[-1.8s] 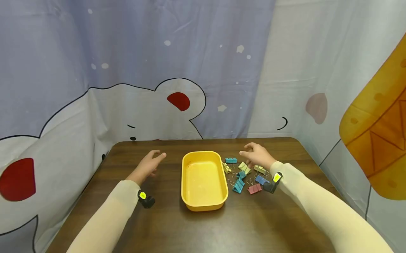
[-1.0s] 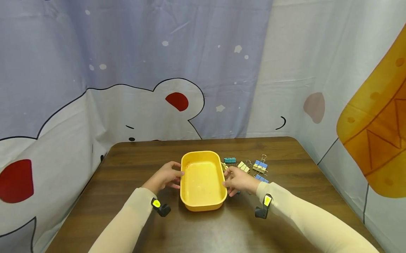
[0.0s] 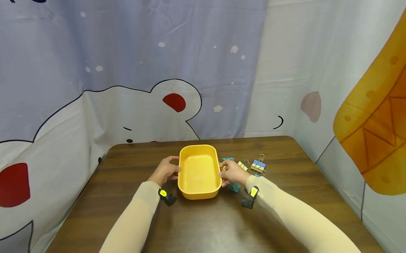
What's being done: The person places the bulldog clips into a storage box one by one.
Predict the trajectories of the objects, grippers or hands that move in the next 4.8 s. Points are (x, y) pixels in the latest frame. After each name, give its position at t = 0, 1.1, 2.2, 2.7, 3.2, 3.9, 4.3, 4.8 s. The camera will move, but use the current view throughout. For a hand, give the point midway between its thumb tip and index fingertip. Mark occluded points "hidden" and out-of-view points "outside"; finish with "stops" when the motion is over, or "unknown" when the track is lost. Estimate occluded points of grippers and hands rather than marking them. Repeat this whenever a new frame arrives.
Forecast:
left hand: (181, 163) (180, 169) (179, 173) stops
right hand: (218, 170) (247, 147) (266, 150) (261, 153) (260, 153) (263, 149) (263, 147) (262, 146)

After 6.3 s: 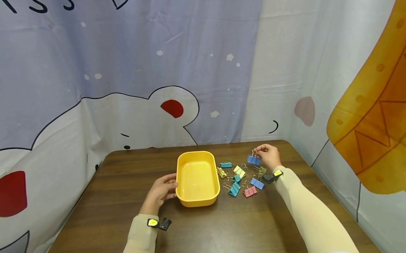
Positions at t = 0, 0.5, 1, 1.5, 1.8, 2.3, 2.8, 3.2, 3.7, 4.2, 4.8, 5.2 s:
blue bulldog clip: (254, 160) (247, 158) (236, 156) (227, 157) (223, 157) (215, 159) (208, 161) (206, 164) (207, 168) (203, 174) stops
right hand: (255, 151) (248, 148) (238, 147) (228, 147) (224, 147) (216, 148) (209, 150) (207, 153) (207, 157) (208, 156) (219, 147) (231, 146)

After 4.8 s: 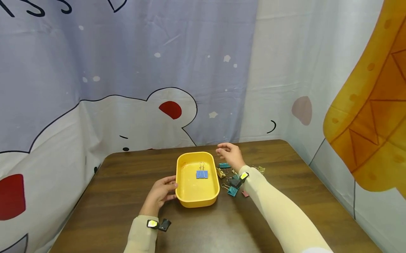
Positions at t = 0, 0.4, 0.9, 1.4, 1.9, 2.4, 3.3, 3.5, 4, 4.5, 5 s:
yellow bulldog clip: (261, 170) (261, 170) (261, 170) (261, 170) (261, 170) (261, 170) (260, 172) (260, 172) (261, 168) (260, 160) (257, 155)
right hand: (218, 147) (230, 146) (245, 147) (254, 151) (256, 158) (256, 163) (257, 166) (258, 165) (260, 160) (261, 152) (258, 147)

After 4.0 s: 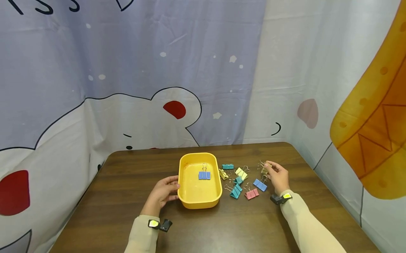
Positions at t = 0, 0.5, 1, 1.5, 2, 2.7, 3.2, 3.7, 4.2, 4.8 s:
yellow bulldog clip: (265, 171) (264, 163) (261, 157) (252, 154) (240, 154) (222, 158) (218, 160) (215, 162) (212, 164) (190, 182)
right hand: (264, 162) (265, 155) (262, 149) (253, 146) (241, 146) (223, 149) (218, 151) (215, 153) (212, 155) (216, 153)

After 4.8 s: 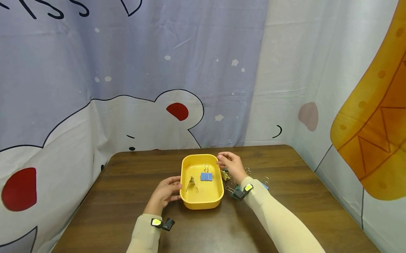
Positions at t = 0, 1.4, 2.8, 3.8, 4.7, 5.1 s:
yellow bulldog clip: (243, 175) (243, 175) (242, 174) (238, 165) (223, 165) (216, 168)
right hand: (218, 154) (246, 156) (245, 165) (242, 155) (226, 154) (218, 156)

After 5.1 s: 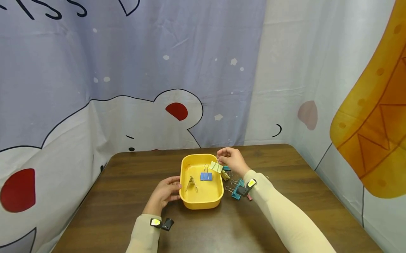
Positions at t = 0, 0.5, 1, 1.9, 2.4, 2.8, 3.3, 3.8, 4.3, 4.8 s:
yellow bulldog clip: (216, 167) (212, 170) (207, 184) stops
right hand: (218, 156) (212, 159) (219, 155) (228, 153) (229, 155) (228, 160) stops

